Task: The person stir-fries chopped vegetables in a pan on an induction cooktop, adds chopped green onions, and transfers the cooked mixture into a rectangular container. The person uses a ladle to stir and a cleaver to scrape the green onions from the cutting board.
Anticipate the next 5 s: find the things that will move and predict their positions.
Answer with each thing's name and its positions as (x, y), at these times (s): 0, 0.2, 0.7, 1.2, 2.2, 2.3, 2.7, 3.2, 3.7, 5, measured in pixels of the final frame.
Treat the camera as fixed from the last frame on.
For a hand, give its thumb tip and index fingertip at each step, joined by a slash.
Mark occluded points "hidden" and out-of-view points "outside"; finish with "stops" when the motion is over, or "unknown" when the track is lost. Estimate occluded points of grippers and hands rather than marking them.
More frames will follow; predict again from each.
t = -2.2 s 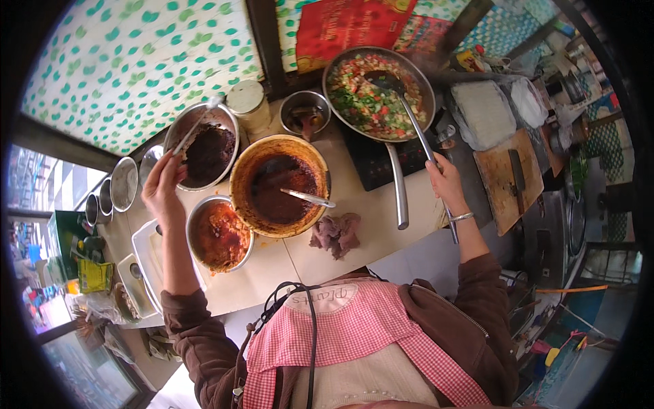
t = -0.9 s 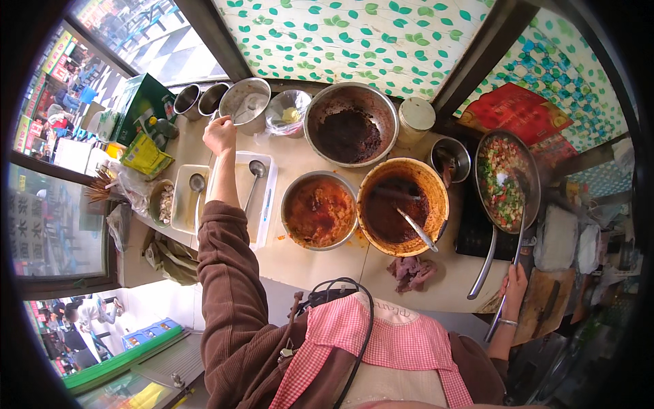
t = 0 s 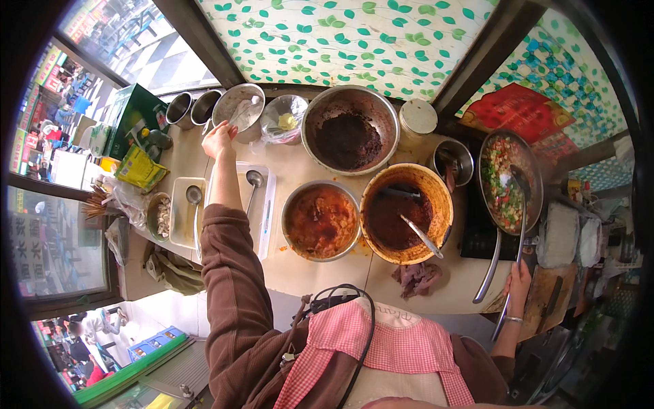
small long-handled metal spoon: (240, 115) (237, 117) (448, 127) (379, 113) (268, 133) (268, 130) (338, 118) (452, 134) (230, 124) hidden
long metal ladle: (520, 243) (520, 248) (526, 254) (526, 265) (522, 254) (523, 254) (521, 250) (523, 264) (520, 257) (541, 216)
left hand: (226, 125)/(227, 120) (225, 130)/(223, 126) (414, 132)/(414, 122) (351, 132)/(352, 122) (252, 146)/(252, 139) (250, 146)/(249, 140) (302, 139)/(303, 130) (422, 144)/(423, 137) (224, 140)/(220, 136) (483, 281)/(473, 260)
right hand: (516, 263)/(514, 258) (515, 266)/(514, 258) (517, 278)/(517, 269) (520, 284)/(518, 276) (517, 277)/(514, 271) (517, 277)/(514, 270) (514, 279)/(513, 270) (517, 288)/(516, 279) (514, 282)/(513, 273) (547, 236)/(546, 228)

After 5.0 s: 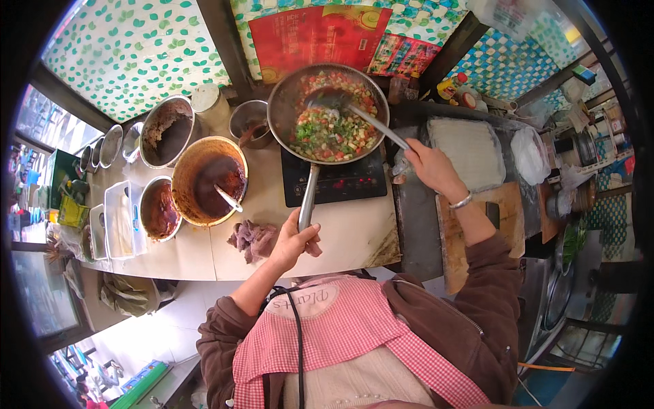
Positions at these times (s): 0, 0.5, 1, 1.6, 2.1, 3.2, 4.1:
long metal ladle: (386, 131) (404, 137) (378, 172) (385, 133) (404, 144) (366, 119) (405, 135)
left hand: (319, 227)/(310, 208) (316, 218)/(318, 211) (314, 211)/(324, 211) (308, 225)/(318, 225) (314, 225)/(322, 224) (322, 225)/(329, 223) (325, 225)/(331, 223)
right hand: (406, 151)/(406, 143) (412, 159)/(411, 159) (409, 206)/(403, 203) (394, 153)/(396, 148) (414, 165)/(412, 169) (385, 136)/(384, 128) (415, 153)/(413, 160)

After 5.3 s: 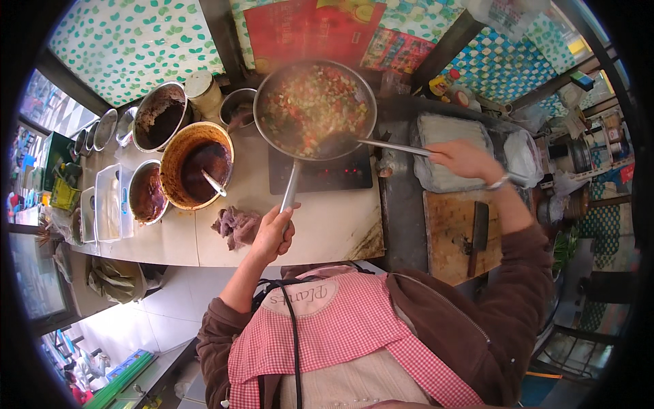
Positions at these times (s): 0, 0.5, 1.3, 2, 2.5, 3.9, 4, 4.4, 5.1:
long metal ladle: (407, 149) (369, 102) (382, 112) (377, 102) (379, 139) (362, 122) (374, 117) (365, 133) (387, 151)
left hand: (290, 208)/(299, 207) (290, 208)/(299, 207) (291, 208)/(300, 207) (294, 207)/(303, 206) (302, 207)/(309, 206) (301, 208)/(309, 208) (301, 208)/(309, 208) (302, 207)/(310, 207) (307, 206)/(314, 206)
right hand: (430, 155)/(424, 146) (383, 116)/(380, 119) (402, 128)/(398, 113) (390, 119)/(391, 114) (396, 154)/(390, 163) (384, 133)/(384, 129) (396, 129)/(395, 128) (384, 145)/(386, 151) (394, 167)/(388, 172)

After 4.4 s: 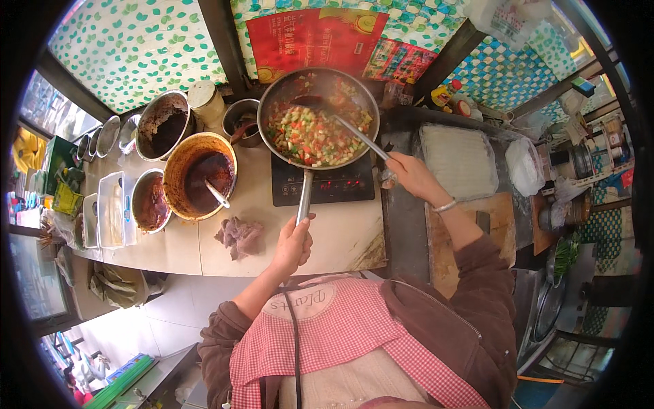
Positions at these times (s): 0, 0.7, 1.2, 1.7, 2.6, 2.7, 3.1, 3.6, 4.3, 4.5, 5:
long metal ladle: (370, 144) (392, 163) (362, 178) (372, 171) (385, 132) (392, 120) (384, 146) (375, 162) (370, 192) (379, 186) (383, 152)
right hand: (389, 157)/(390, 163) (398, 180)/(392, 184) (392, 207)/(380, 207) (402, 191)/(398, 171) (407, 146)/(406, 137) (409, 139)/(408, 133) (399, 167)/(396, 175) (402, 192)/(392, 190) (397, 217)/(389, 214) (406, 207)/(401, 197) (407, 167)/(402, 164)

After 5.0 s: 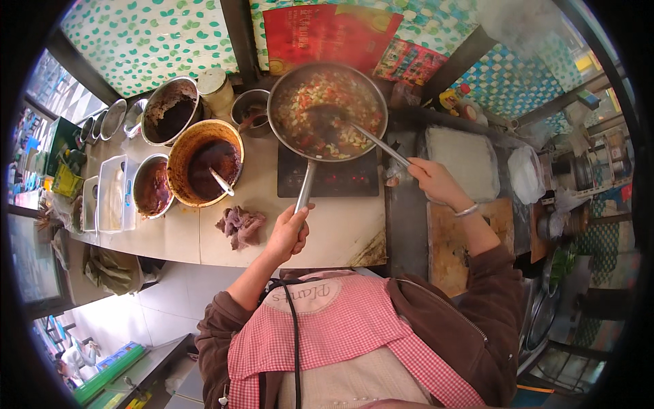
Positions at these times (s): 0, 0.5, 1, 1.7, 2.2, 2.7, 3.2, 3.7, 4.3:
long metal ladle: (388, 150) (353, 117) (375, 109) (371, 116) (382, 111) (359, 121) (395, 117) (383, 150) (373, 168)
right hand: (412, 167)/(407, 163) (372, 132)/(373, 130) (390, 128)/(391, 126) (389, 136)/(390, 132) (400, 134)/(402, 134) (378, 133)/(374, 127) (408, 135)/(407, 125) (403, 170)/(392, 177) (395, 187)/(393, 180)

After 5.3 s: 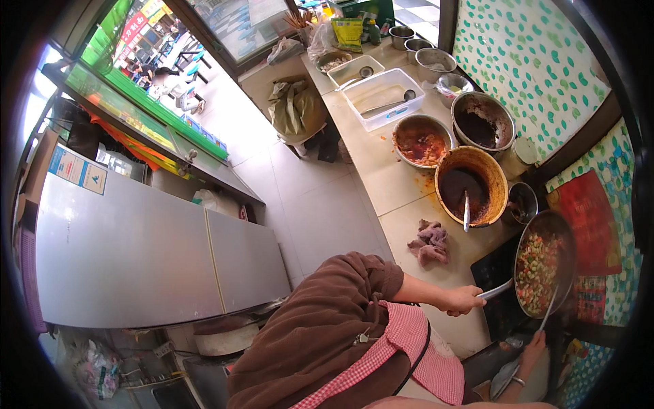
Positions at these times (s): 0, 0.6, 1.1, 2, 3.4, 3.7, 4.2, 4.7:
long metal ladle: (546, 316) (520, 334) (522, 321) (550, 314) (542, 301) (537, 287) (535, 308) (522, 327)
right hand: (541, 332)/(546, 330) (511, 349)/(504, 343) (506, 357)/(501, 347) (541, 328)/(543, 325) (535, 320)/(530, 321) (528, 307)/(529, 306) (526, 325)/(522, 329) (510, 342)/(507, 343)

